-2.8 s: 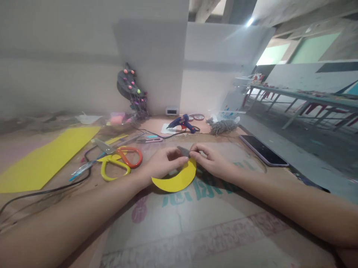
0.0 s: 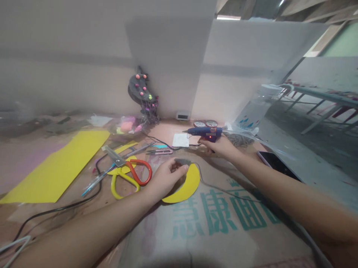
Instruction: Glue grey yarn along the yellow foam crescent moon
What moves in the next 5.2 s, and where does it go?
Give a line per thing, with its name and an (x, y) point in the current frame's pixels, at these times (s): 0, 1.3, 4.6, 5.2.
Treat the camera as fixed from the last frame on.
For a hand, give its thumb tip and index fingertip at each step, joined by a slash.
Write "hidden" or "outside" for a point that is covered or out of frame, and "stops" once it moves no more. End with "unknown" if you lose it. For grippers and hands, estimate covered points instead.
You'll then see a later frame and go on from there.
blue hot glue gun: (206, 132) (225, 171) (188, 133) (189, 129)
grey yarn strand: (202, 181) (198, 173) hidden hidden
right hand: (201, 141)/(202, 145) (215, 175)/(217, 178) (183, 136)/(185, 139) (188, 134)/(194, 138)

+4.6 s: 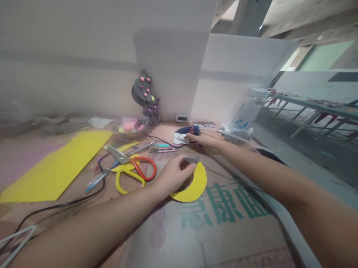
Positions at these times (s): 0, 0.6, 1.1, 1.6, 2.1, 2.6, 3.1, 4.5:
yellow foam crescent moon: (196, 187) (195, 183) (196, 183) (195, 186) (196, 188) (197, 186) (196, 175) (209, 146)
grey yarn strand: hidden hidden hidden (199, 160) (199, 160) (200, 157) hidden (195, 175)
left hand: (195, 165)/(194, 164) (194, 161)/(193, 161) (195, 161)/(195, 163) (194, 164)/(193, 164) (196, 167)/(195, 167) (195, 164)/(194, 165) (193, 157)/(190, 160) (190, 155)/(190, 159)
right hand: (185, 134)/(187, 137) (189, 133)/(194, 137) (201, 155)/(193, 145) (201, 160)/(201, 160) (200, 157)/(200, 158) (203, 154)/(200, 151) (198, 164)/(202, 165) (209, 148)/(206, 156)

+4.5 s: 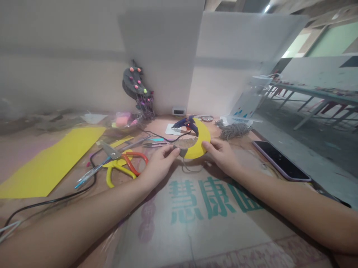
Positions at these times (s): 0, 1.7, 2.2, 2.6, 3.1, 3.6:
yellow foam crescent moon: (202, 139) (204, 148) (194, 143) (194, 138) (191, 137) (191, 137)
blue hot glue gun: (185, 124) (195, 116) (227, 131) (214, 157) stops
left hand: (182, 148)/(183, 153) (183, 149)/(180, 157) (177, 144)/(172, 153) stops
right hand: (202, 141)/(200, 149) (190, 125)/(195, 125) (213, 140)/(211, 141) (206, 166)/(207, 165) (202, 166)/(206, 166) (202, 166)/(205, 163)

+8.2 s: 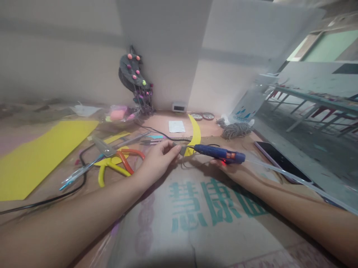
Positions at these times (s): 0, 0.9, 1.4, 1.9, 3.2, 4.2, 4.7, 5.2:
yellow foam crescent moon: (196, 136) (207, 145) (208, 146) (197, 139) (199, 149) (197, 155) (201, 160) (201, 163)
blue hot glue gun: (220, 154) (243, 126) (209, 122) (187, 119) stops
grey yarn strand: (187, 166) (190, 170) (190, 168) (189, 165) (192, 170) (196, 157) (198, 155) (196, 157)
left hand: (182, 146)/(177, 153) (184, 147)/(179, 155) (184, 148)/(180, 156) (181, 142)/(176, 150) (180, 150)/(183, 149) (193, 164)/(191, 156) (195, 168)/(188, 162) (193, 170)/(191, 158)
right hand: (210, 159)/(207, 155) (235, 129)/(228, 139) unknown

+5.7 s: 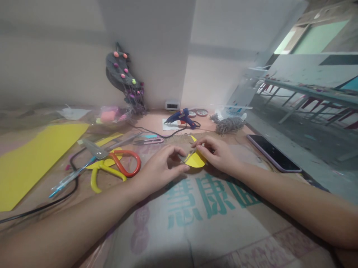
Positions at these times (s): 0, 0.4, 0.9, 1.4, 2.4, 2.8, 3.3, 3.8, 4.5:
yellow foam crescent moon: (195, 159) (195, 160) (191, 162) (196, 167) (203, 163) (205, 168) (203, 146) (205, 149) (202, 142)
grey yarn strand: (190, 155) (191, 156) (187, 154) (191, 144) (182, 151) (182, 159) (187, 156) (187, 158) (184, 152)
left hand: (188, 167)/(185, 157) (184, 165)/(184, 161) (177, 152)/(181, 151) (175, 150)/(180, 145) (176, 152)/(179, 145) (177, 154)/(183, 152) (188, 167)/(187, 155) (188, 166)/(184, 162) (180, 156)/(181, 155)
right hand: (198, 147)/(195, 148) (197, 148)/(196, 149) (196, 151)/(193, 152) (202, 139)/(199, 141) (190, 160)/(183, 148) (188, 156)/(190, 157) (196, 151)/(192, 149) (195, 155)/(192, 153) unknown

